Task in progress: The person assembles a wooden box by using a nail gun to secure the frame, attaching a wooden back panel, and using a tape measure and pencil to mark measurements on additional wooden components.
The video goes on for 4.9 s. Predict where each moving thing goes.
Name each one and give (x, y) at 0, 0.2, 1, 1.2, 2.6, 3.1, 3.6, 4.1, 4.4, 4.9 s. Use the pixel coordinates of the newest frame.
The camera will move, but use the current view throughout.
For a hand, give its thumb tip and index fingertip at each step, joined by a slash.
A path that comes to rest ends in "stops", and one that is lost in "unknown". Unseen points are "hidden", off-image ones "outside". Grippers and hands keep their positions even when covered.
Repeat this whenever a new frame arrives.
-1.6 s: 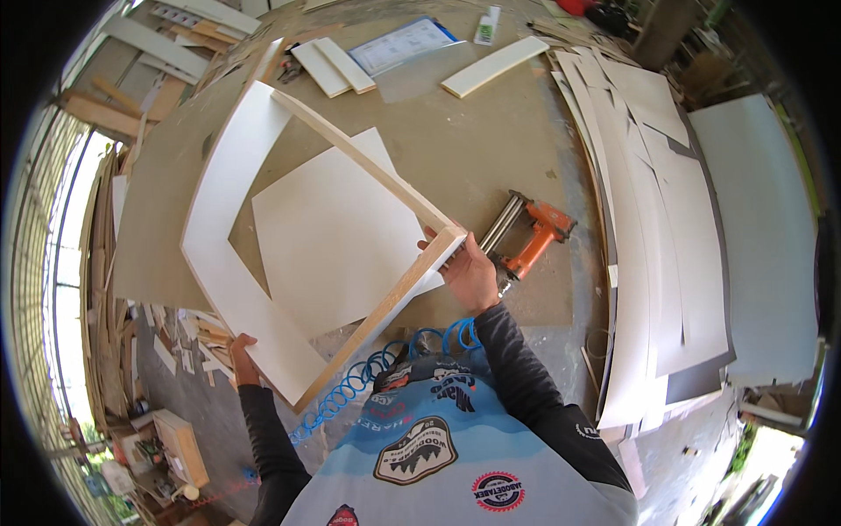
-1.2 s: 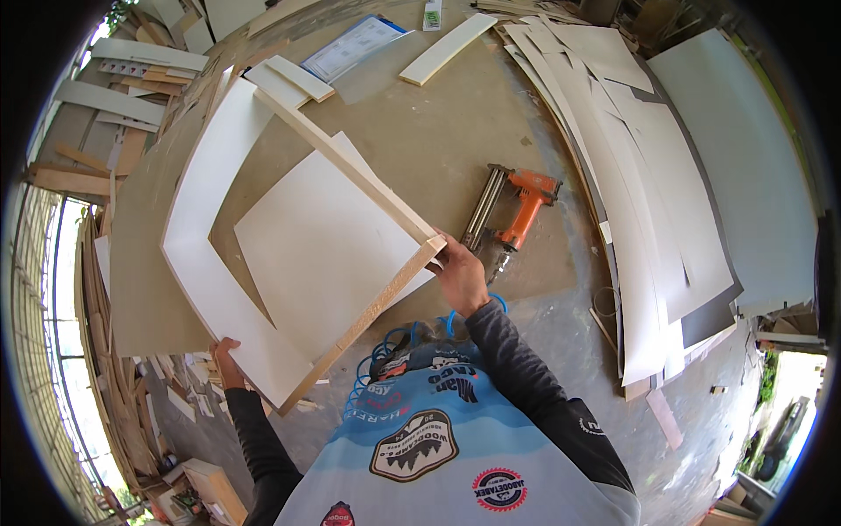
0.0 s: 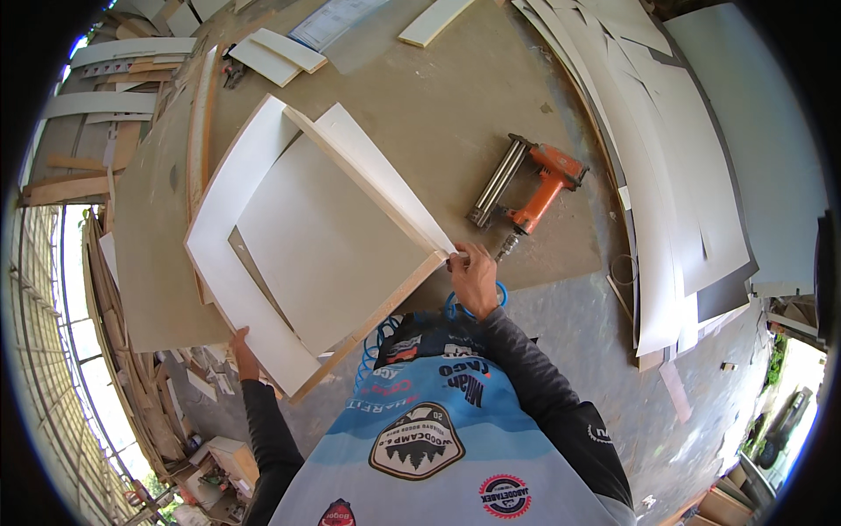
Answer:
white wooden box frame: (305, 247) (316, 245) (338, 234) (342, 231) (376, 204) (368, 205) stops
left hand: (246, 328)/(243, 324) (238, 298)/(234, 288) (428, 256)/(438, 249) (427, 259)/(437, 246) (423, 290)/(437, 252) stops
right hand: (463, 253)/(461, 247) (505, 244)/(507, 236) (432, 281)/(448, 259) (431, 279)/(448, 258) (377, 304)/(447, 258) (446, 265)/(448, 255) (445, 280)/(446, 256) (549, 308)/(563, 305) (609, 385)/(649, 387) (597, 385)/(616, 391)

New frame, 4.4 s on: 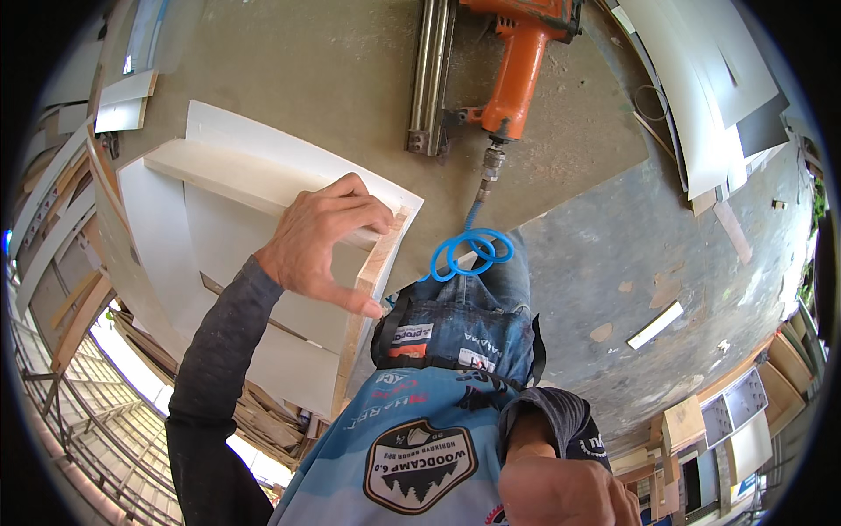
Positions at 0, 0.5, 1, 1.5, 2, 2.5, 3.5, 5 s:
orange pneumatic nail gun: (499, 58) (499, 58) (499, 58) (494, 49) (551, 170) (509, 254) (490, 261) (486, 264)
left hand: (376, 305)/(373, 233) (380, 303)/(379, 233) (382, 305)/(387, 230) (374, 304)/(378, 229) (365, 305)/(357, 237) (365, 300)/(361, 236) (365, 303)/(361, 233) (369, 304)/(380, 198)
right hand: outside outside outside (481, 92)/(526, 82) (527, 227)/(533, 172) (503, 313)/(483, 266) (494, 326)/(472, 281) (490, 326)/(465, 282)

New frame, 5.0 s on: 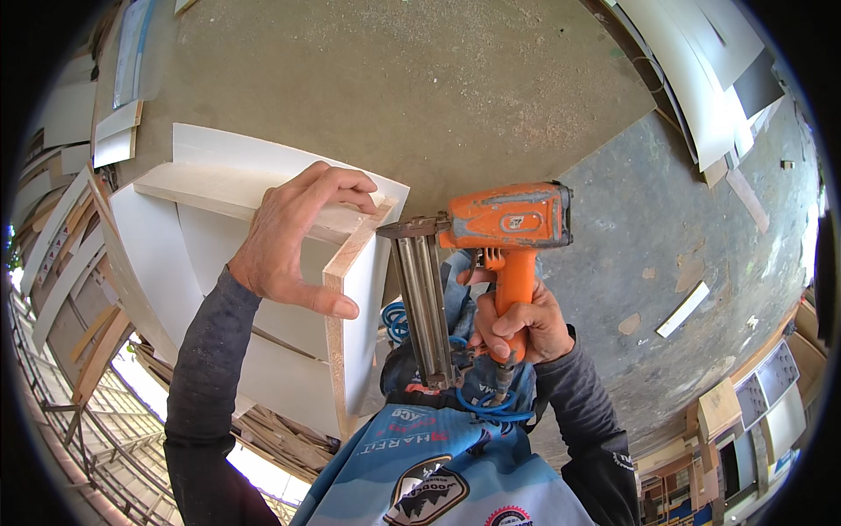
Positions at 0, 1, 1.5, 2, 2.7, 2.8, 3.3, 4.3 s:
right hand: (503, 325)/(471, 277) (498, 300)/(472, 257) (489, 301)/(463, 256) stops

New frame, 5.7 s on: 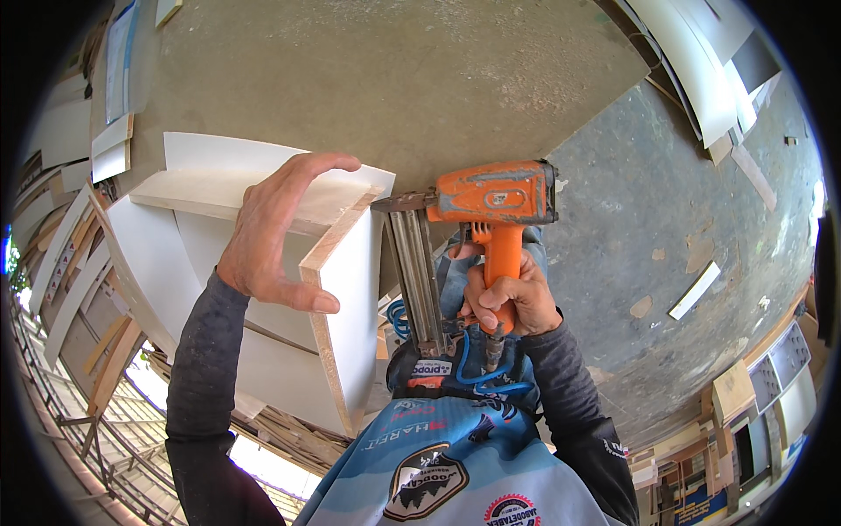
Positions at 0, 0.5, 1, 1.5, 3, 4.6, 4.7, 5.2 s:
white wooden box frame: (230, 276) (227, 277) (230, 278) (233, 297) (230, 337) (190, 332) (194, 323) (183, 390)
orange pneumatic nail gun: (476, 227) (476, 228) (476, 229) (541, 176) (393, 39) outside stops
plywood back panel with one white face: (217, 242) (217, 242) (217, 242) (217, 242) (217, 242) (123, 458) (126, 461) (130, 426)
left hand: (338, 301)/(345, 161) (335, 303)/(340, 154) (334, 301)/(342, 154) (350, 281)/(370, 190) (349, 350)/(339, 370) (290, 399)/(280, 385) (296, 394)/(285, 381) (288, 418)/(284, 447)
right hand: (490, 298)/(462, 254) (491, 300)/(460, 250) (492, 300)/(462, 254) (540, 234)/(517, 176) (363, 68)/(381, 61) (154, 518)/(84, 476) (155, 521)/(86, 482) (116, 494)/(91, 428)

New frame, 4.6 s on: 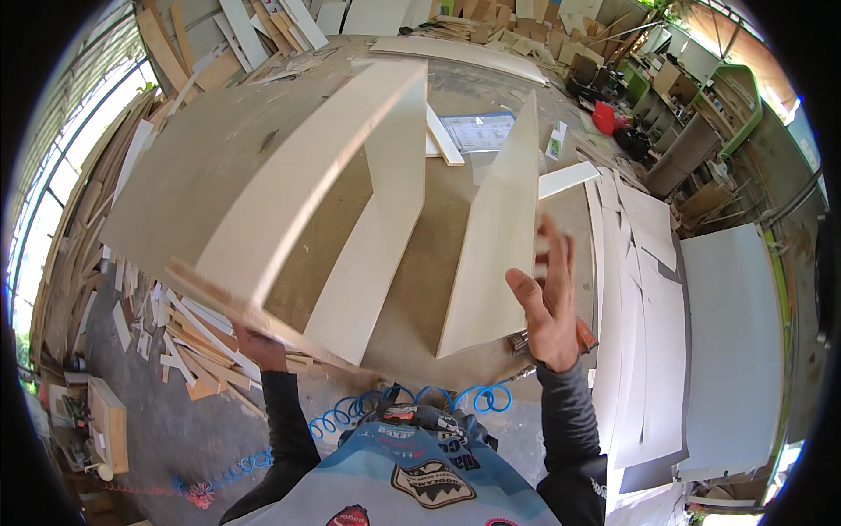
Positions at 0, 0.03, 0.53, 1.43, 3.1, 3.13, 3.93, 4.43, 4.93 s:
white wooden box frame: (328, 224) (329, 226) (302, 224) (333, 263) (322, 266) (334, 263) (360, 257) stops
plywood back panel with one white face: (497, 243) (492, 242) (475, 242) (610, 331) (369, 241) (371, 242) (389, 242) stops
left hand: (229, 323)/(244, 311) (230, 328)/(243, 314) (320, 342)/(248, 336) (267, 313)/(253, 292) (260, 249)/(269, 248) (260, 246)/(269, 244) (301, 245)/(287, 233) (334, 299)/(302, 276) (296, 215)/(296, 195)
right hand: (517, 272)/(538, 223) (512, 268)/(534, 217) (501, 219)/(489, 203) (700, 325)/(681, 304) (521, 244)/(546, 230) (519, 250)/(541, 237) (515, 258)/(527, 246) (520, 259)/(531, 251) (435, 365)/(441, 362)

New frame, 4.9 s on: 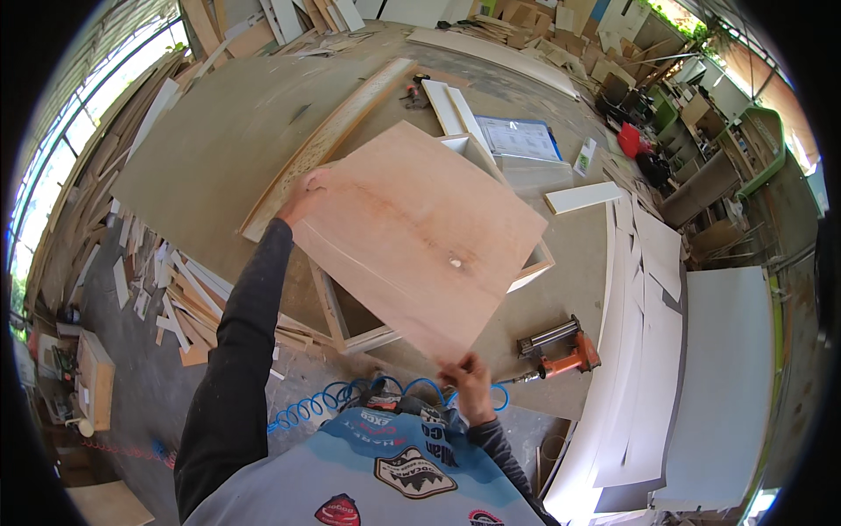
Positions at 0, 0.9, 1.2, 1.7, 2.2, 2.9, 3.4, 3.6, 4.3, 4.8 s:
plywood back panel with one white face: (418, 237) (408, 238) (406, 239) (407, 240) (412, 240) (441, 241) (416, 240) (418, 240) (404, 232) (407, 235)
left hand: (325, 192)/(327, 173) (325, 271)/(309, 252) (324, 271)/(308, 250) (321, 275)/(307, 254) (328, 302)/(313, 281) (320, 299)/(316, 286) (355, 354)/(333, 326) (359, 355)/(335, 328) (362, 351)/(345, 333) (349, 355)/(339, 344)
right hand: (447, 363)/(453, 361) (509, 273)/(531, 257) (510, 273)/(531, 259) (473, 310)/(498, 307) (437, 329)/(467, 305) (539, 255)/(537, 243) (518, 220)/(517, 205) (521, 217)/(521, 200) (495, 209)/(506, 194) (502, 240)/(514, 220)

